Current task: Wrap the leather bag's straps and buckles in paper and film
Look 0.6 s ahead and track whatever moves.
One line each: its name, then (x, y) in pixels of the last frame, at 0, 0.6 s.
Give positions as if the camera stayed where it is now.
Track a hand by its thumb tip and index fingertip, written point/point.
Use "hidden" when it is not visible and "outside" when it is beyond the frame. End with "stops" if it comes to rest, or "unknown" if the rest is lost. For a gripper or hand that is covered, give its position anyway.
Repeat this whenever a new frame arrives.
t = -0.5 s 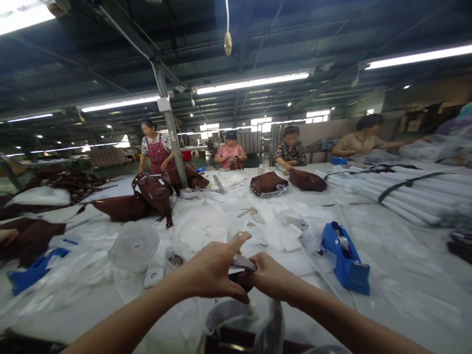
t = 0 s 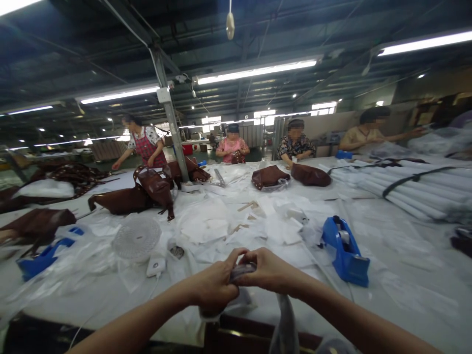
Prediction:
studded leather strap in film sleeve: (242, 271) (223, 268)
left hand: (232, 288)/(249, 254) (213, 268)/(215, 264)
right hand: (239, 280)/(241, 276) (236, 274)/(228, 263)

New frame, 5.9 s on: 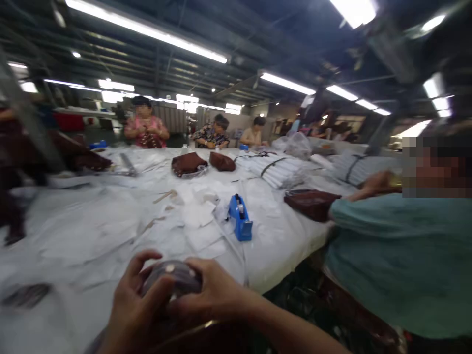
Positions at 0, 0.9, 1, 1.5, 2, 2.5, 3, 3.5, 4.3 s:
studded leather strap in film sleeve: (171, 277) (181, 280) (181, 282) (188, 266) (190, 283) (185, 316) outside (151, 342) outside
film-covered strap with gold buckle: hidden hidden hidden (120, 318) (131, 300) (147, 326) (141, 340) (149, 323) (141, 352)
left hand: (171, 266)/(157, 256) (189, 253)/(182, 249) (191, 255)/(184, 248) (174, 245)/(173, 255) (150, 280)/(147, 290) (151, 317)/(163, 293) (161, 314)/(160, 328) (159, 302)/(156, 325) (158, 330)/(166, 336)
right hand: (169, 312)/(172, 288) (184, 301)/(173, 263) (179, 297)/(171, 268) (184, 272)/(192, 267) (188, 288)/(196, 284) (168, 325)/(170, 322) (165, 333)/(168, 324) (227, 240)/(217, 249) (178, 305)/(161, 310)

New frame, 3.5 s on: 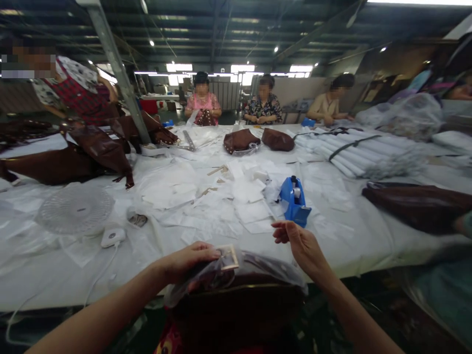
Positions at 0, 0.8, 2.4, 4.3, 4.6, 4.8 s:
studded leather strap in film sleeve: (214, 279) (220, 290) hidden (204, 245) (206, 249) (204, 268)
film-covered strap with gold buckle: (214, 265) (210, 282) hidden (192, 238) (195, 244) (200, 253)
small strip of wrapping paper: hidden hidden (218, 177) hidden hidden (198, 242)
left hand: (219, 254)/(216, 269) (221, 274)/(225, 281) unknown
right hand: (287, 223)/(272, 228) (236, 262)/(222, 261) (218, 181)/(217, 184) unknown

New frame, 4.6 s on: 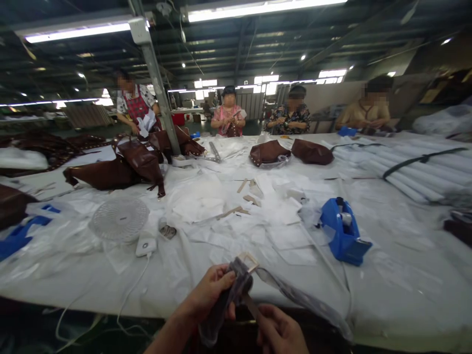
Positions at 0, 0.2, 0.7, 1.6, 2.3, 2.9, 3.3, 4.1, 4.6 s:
studded leather strap in film sleeve: (243, 286) (243, 313) hidden hidden hidden hidden hidden hidden (248, 324)
film-covered strap with gold buckle: (232, 280) (241, 296) (239, 296) (234, 297) (236, 312) (242, 321) (236, 325) (237, 323) (236, 311)
small strip of wrapping paper: hidden (232, 274) (226, 268) (245, 315) (242, 292) (246, 311) (243, 310) (242, 303) (241, 306)
left hand: (237, 272)/(241, 281) (244, 290)/(248, 294) unknown

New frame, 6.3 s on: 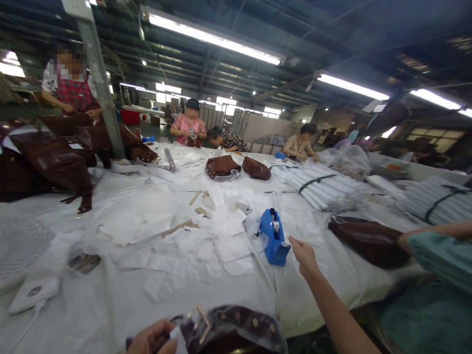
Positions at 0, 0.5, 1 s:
piece of clear tape: hidden (285, 245) (261, 268)
right hand: (289, 230)/(287, 239) (287, 240)/(286, 249) (264, 276)/(262, 279)

